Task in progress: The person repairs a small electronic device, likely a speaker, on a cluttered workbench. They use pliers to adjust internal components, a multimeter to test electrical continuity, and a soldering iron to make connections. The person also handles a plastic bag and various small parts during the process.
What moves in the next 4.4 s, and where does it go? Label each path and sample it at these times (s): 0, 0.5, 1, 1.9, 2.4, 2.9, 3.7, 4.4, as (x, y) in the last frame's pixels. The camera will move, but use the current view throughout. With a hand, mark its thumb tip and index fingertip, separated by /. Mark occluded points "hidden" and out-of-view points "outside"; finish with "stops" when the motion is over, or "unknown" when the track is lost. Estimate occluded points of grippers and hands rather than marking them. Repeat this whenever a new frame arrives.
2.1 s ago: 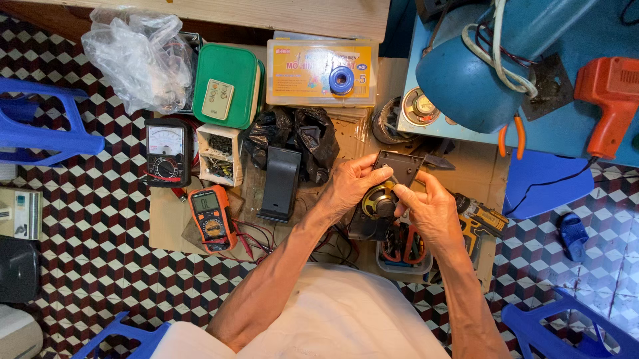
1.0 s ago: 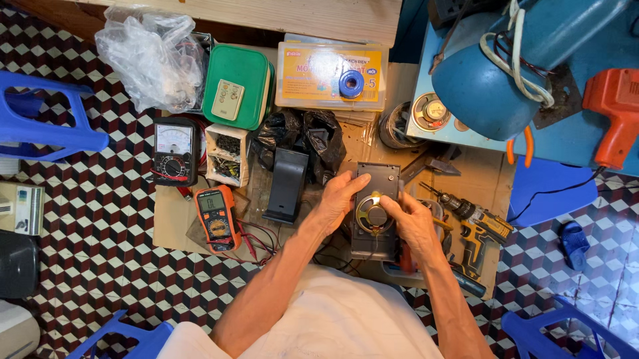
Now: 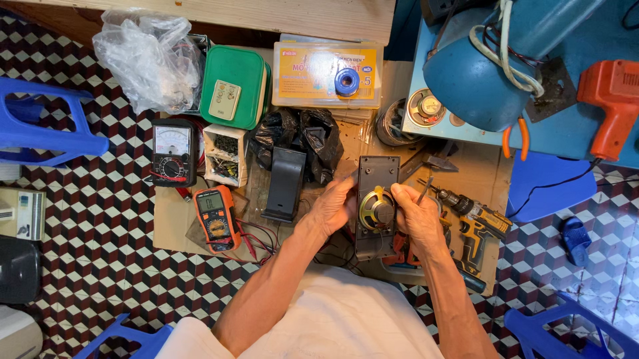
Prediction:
black speaker panel with driver and wire: (376, 208) (390, 209) (400, 223) (370, 196) (373, 214) (362, 224) (293, 232) (273, 229)
red-handled scissors: (401, 249) (401, 249) (401, 249) (401, 249) (402, 283) (383, 293) (414, 249) (401, 214)
thin metal tool: (424, 190) (425, 193) (427, 194) (431, 195) (414, 204) (394, 215) hidden hidden
left hand: (357, 173)/(367, 170) (383, 185)/(385, 181) (377, 175)/(380, 174) (364, 218)/(369, 204) (357, 241)/(365, 220) (347, 245)/(357, 230) (270, 223)/(315, 206) (247, 218)/(293, 209)
right hand: (398, 187)/(388, 199) (398, 191)/(384, 203) (399, 200)/(387, 201) (406, 191)/(394, 197) (413, 228)/(416, 215) (388, 251)/(392, 237) (394, 267)/(397, 257) (395, 253)/(411, 243)

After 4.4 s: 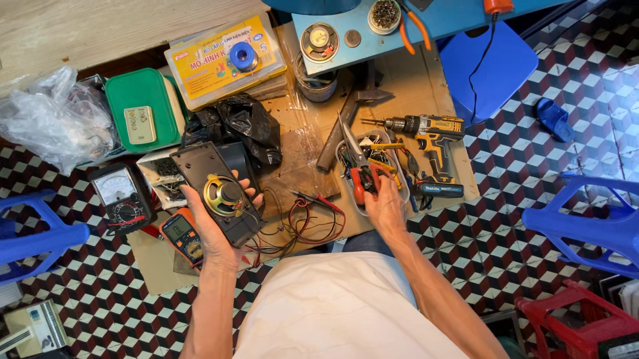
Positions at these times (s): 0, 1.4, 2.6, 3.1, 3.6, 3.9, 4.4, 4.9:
black speaker panel with driver and wire: (218, 194) (243, 190) (274, 162) (198, 160) (185, 123) (181, 127) (145, 152) outside
left hand: (182, 187)/(234, 173) (212, 176)/(263, 165) (239, 152)/(267, 152) (180, 156)/(229, 141) (157, 117)/(197, 116) (159, 120)/(205, 120) (135, 148)/(178, 142) outside
right hand: (367, 192)/(379, 177) (373, 183)/(375, 186) (303, 183)/(297, 142) (250, 142)/(240, 104) (229, 153)/(234, 120) (229, 155)/(226, 125) (231, 169)/(232, 150) (275, 170)/(267, 154)

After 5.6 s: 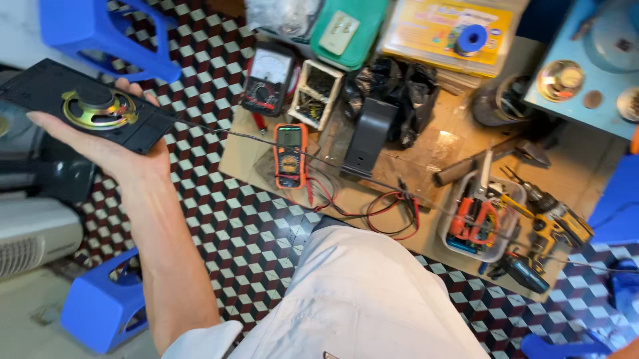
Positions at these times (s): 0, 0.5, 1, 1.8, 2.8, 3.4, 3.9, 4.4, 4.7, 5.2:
black speaker panel with driver and wire: (90, 106) (206, 127) (234, 121) (334, 120) (319, 136) stops
black plastic speaker housing: (368, 138) (368, 138) (368, 138) (368, 138) (370, 139) (409, 142) (421, 151) (429, 156) (430, 157) (434, 142)
black plastic bag: (394, 95) (394, 95) (372, 79) (448, 135) (452, 138) (457, 137) (455, 143) (459, 140) (456, 147) (454, 151)
left hand: (27, 121)/(100, 80) (158, 118)/(215, 103) (198, 104)/(248, 106) (345, 129)/(317, 116) (365, 129)/(366, 134) (378, 137)/(399, 143) (416, 137)/(420, 146) (425, 132)/(432, 143) (423, 142)/(434, 153) (438, 135)/(407, 128)
right hand: (553, 234)/(558, 214) (411, 113)/(451, 84) (387, 75)/(397, 73) (463, 186)/(470, 177) (483, 179)/(493, 167) (479, 175)/(480, 164) (481, 186)/(476, 182) (484, 180)/(477, 182) (481, 187)/(474, 188) (485, 183)/(476, 185)

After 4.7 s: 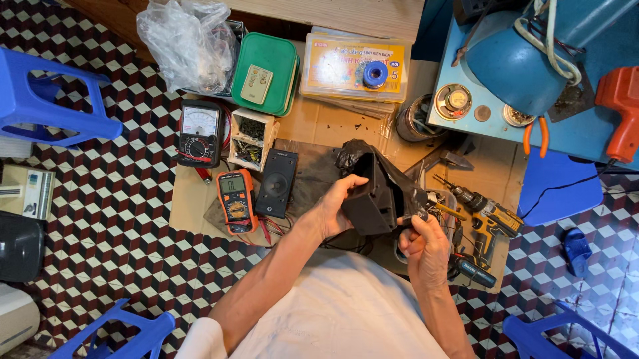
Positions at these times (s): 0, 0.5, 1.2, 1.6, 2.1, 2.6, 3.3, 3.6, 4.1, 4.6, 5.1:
black plastic speaker housing: (370, 194) (374, 175) (379, 186) (404, 195) (385, 193) (386, 191) hidden hidden hidden hidden hidden
black plastic bag: (391, 182) (397, 186) (427, 202) (510, 256) (439, 240) (424, 223) (341, 228) (255, 51) hidden hidden hidden
left hand: (362, 181)/(374, 189) (376, 171)/(352, 164) (365, 154)/(337, 124) (393, 182)/(383, 192) (364, 181)/(358, 188) (358, 179)/(351, 187) (324, 184)/(346, 182) (284, 25)/(293, 31) unknown
right hand: (419, 216)/(415, 218) (421, 213)/(414, 215) (425, 214)/(409, 213) (483, 220)/(468, 221) (444, 215)/(450, 204) (447, 205)/(453, 196) (330, 215)/(334, 190) (345, 210)/(363, 176) (355, 244)/(369, 232) (326, 202)/(332, 197) (314, 187)/(317, 184)

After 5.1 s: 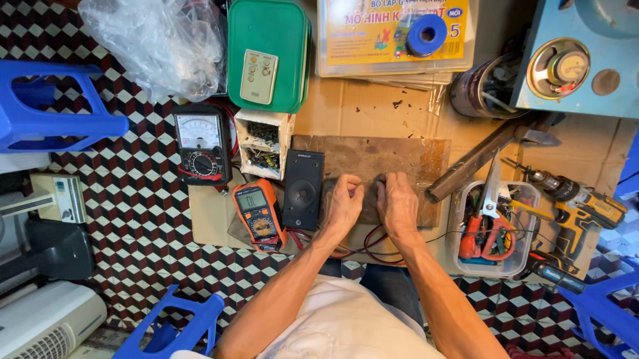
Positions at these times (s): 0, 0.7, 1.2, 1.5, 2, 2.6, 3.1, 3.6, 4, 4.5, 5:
left hand: (362, 186)/(357, 181) (356, 114)/(350, 113) (399, 124)/(405, 119) (424, 117)/(433, 115) (419, 126)/(427, 117) (391, 115)/(385, 110) (392, 114)/(388, 110) (399, 106)/(392, 104) (405, 100)/(395, 103) (414, 154)/(414, 148) (407, 144)/(402, 142)
right hand: (379, 184)/(383, 180) (394, 180)/(398, 181) (443, 165)/(444, 160) (456, 165)/(453, 157) (467, 171)/(463, 164) (448, 167)/(443, 166) (443, 169)/(434, 163) (435, 156)/(423, 157) (438, 176)/(424, 177) (441, 168)/(427, 166) (436, 189)/(417, 189)

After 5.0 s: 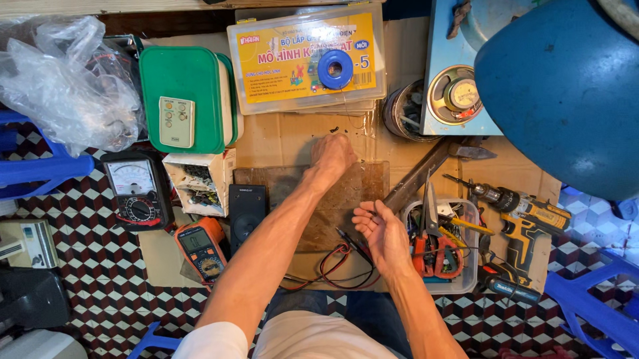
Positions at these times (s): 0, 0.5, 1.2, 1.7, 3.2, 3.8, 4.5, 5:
brown wooden board: (329, 207) (329, 207) (329, 207) (319, 238) (316, 213) (319, 207) stops
left hand: (352, 156)/(347, 155) (356, 196)/(356, 195) (332, 226)/(327, 213) (371, 199)/(365, 168) (323, 183)/(319, 176) (276, 185)/(282, 179) (364, 191)/(375, 196) (471, 228)/(458, 224)
right hand: (381, 203)/(364, 204) (395, 199)/(370, 196) (485, 281)/(478, 268) (471, 225)/(469, 214) (379, 248)/(380, 254) (387, 252)/(394, 242) (400, 261)/(403, 247) (448, 270)/(441, 256)

